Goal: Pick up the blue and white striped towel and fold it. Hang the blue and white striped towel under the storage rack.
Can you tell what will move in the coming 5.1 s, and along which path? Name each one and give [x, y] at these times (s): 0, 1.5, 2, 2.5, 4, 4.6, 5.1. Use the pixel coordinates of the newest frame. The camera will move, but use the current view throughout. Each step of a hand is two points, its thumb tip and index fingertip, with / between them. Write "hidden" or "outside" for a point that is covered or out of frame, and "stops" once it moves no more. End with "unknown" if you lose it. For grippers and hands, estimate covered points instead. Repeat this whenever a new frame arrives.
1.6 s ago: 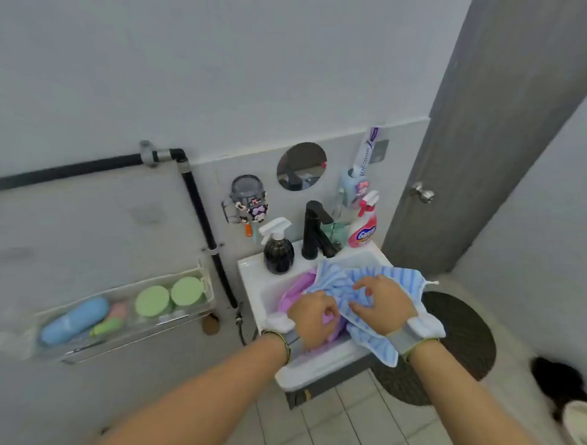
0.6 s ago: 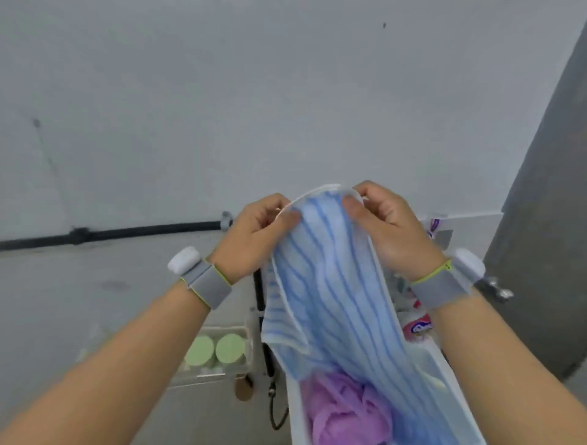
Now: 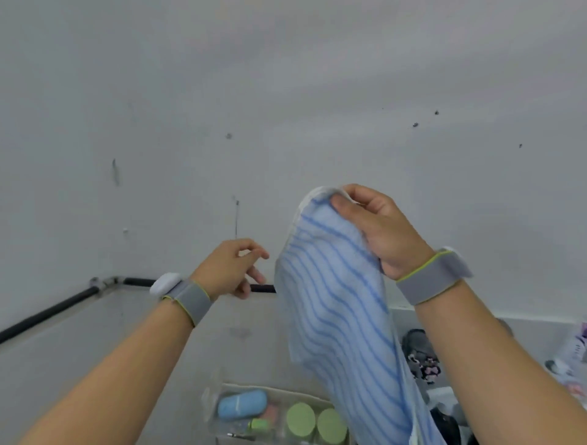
blue and white striped towel: [341, 317] [216, 370] [221, 387] [272, 384] outside outside outside
left hand: [261, 248]/[267, 258] [190, 263]/[204, 255] [234, 299]/[247, 283] [243, 289]/[245, 288] outside outside outside
right hand: [332, 199]/[330, 205] [259, 306]/[262, 303] [247, 288]/[249, 283] [253, 280]/[259, 264] outside outside outside

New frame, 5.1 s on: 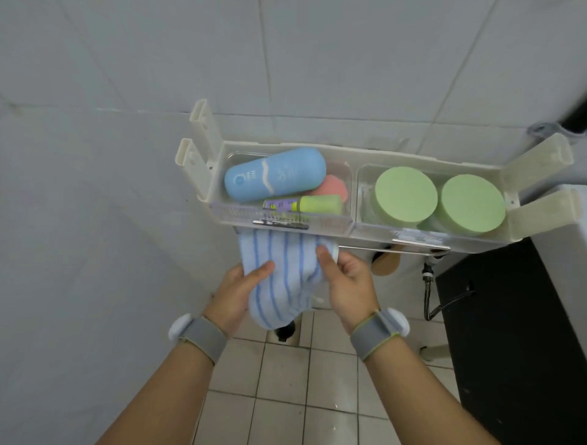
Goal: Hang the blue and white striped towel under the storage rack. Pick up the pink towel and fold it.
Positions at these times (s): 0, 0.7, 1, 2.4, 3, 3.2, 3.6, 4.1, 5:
blue and white striped towel: [286, 271] [286, 288] [283, 275] [283, 265] stops
left hand: [272, 262]/[278, 258] [265, 263]/[270, 263] [255, 257]/[262, 253] [449, 288]/[442, 291] outside outside unknown
right hand: [321, 246]/[312, 264] [312, 250]/[304, 262] [311, 277]/[306, 271] [468, 305]/[450, 284] outside outside unknown

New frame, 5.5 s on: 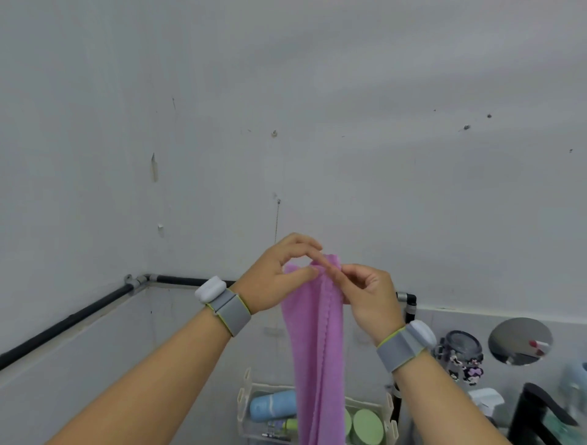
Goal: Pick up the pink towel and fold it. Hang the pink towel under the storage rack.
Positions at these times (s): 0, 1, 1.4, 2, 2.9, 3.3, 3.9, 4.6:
pink towel: [317, 353] [336, 375] [338, 386] outside outside outside outside outside
left hand: [319, 273]/[325, 265] [318, 328]/[295, 323] [304, 325]/[310, 317] outside outside outside outside outside
right hand: [330, 268]/[327, 274] [357, 293]/[347, 293] [374, 300]/[361, 301] outside outside outside outside outside

